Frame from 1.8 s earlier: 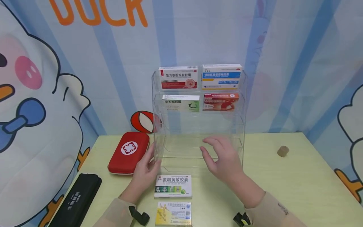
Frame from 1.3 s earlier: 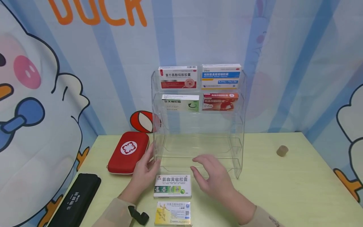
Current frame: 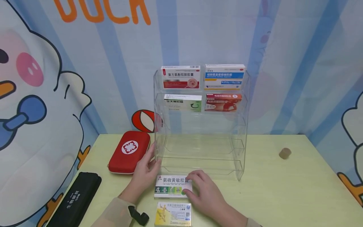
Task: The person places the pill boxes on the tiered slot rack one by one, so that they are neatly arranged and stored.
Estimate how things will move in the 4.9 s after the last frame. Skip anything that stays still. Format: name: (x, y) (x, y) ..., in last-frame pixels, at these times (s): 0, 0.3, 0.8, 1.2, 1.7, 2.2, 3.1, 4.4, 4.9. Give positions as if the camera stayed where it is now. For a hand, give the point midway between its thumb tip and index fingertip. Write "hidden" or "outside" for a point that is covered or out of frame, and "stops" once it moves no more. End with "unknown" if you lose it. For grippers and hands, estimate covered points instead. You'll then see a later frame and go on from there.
white and green pill box: (173, 187) (173, 190) (173, 191) (175, 188) (176, 186) (184, 168) (189, 124) (181, 124) (181, 123)
right hand: (184, 180) (184, 181) (183, 181) (185, 179) (187, 175) (195, 162) (202, 125) (191, 122) (192, 122)

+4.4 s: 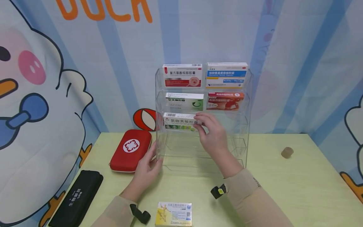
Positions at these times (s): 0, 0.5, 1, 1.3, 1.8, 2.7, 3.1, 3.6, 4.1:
right hand: (193, 121) (193, 121) (197, 125) (196, 130) (191, 146) (187, 173) (188, 182) (184, 190) (182, 199)

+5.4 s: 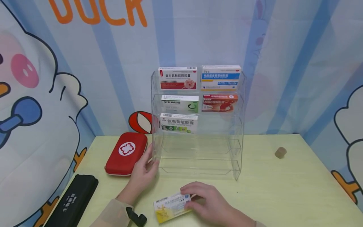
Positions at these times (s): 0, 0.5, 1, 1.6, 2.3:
yellow and white pill box: (173, 207) (189, 175) (212, 144) (220, 117) (222, 121)
right hand: (182, 193) (198, 167) (219, 141) (228, 117) (228, 120)

